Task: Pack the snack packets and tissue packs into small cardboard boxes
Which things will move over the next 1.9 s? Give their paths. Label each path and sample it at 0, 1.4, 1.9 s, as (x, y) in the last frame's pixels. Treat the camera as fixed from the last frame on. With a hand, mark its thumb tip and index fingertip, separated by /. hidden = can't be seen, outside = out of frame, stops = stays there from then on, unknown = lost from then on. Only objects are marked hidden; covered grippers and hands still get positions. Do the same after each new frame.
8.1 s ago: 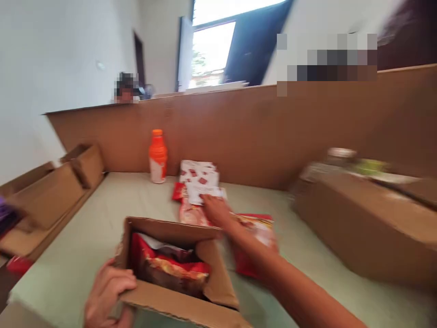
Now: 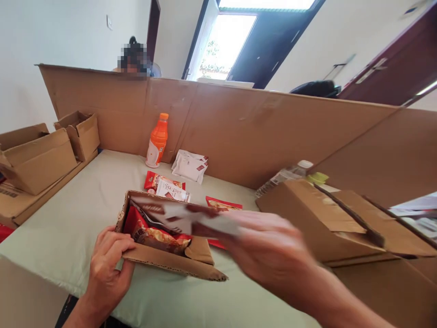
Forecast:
small open cardboard box: (167, 239) (172, 230) (171, 229)
white packet with brown squares: hidden (154, 209) (163, 220)
left hand: (126, 245)/(136, 248) (146, 247)/(148, 236) (147, 237)/(155, 230)

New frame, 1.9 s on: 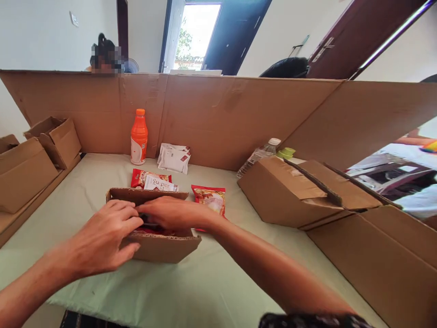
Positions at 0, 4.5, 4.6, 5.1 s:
small open cardboard box: (154, 228) hidden hidden (369, 278)
small cardboard box with torn flaps: (24, 175) (24, 175) (12, 182) (88, 236)
red and yellow snack bag: (209, 201) (184, 198) (180, 196) (178, 194)
left hand: (130, 240)/(138, 232) (26, 188)/(20, 168) (10, 172)/outside (29, 249)/(38, 246)
right hand: (148, 218)/(138, 219) (179, 209)/(186, 199) (178, 210)/(185, 199) (187, 206)/(191, 199)

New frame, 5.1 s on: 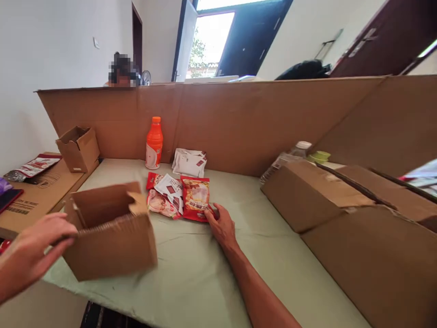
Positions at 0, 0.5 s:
small cardboard box with torn flaps: (111, 232) (159, 261)
left hand: (69, 235)/(75, 233) (107, 281)/(125, 284)

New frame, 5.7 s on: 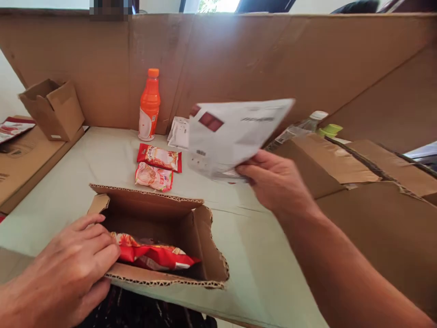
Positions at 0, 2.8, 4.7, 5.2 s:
small cardboard box with torn flaps: (157, 239) (150, 249) (152, 247) hidden
white packet with brown squares: (236, 135) hidden (376, 145) (133, 218)
red and yellow snack bag: (154, 254) (154, 254) (144, 252) hidden
pink snack packet: (154, 177) (116, 251) (145, 254) hidden
left hand: (105, 269)/(115, 274) (103, 271)/(109, 277) (122, 275)/(145, 262) unknown
right hand: (221, 170)/(212, 163) (167, 228)/(156, 220) (275, 199)/(254, 193) (153, 228)/(147, 219)

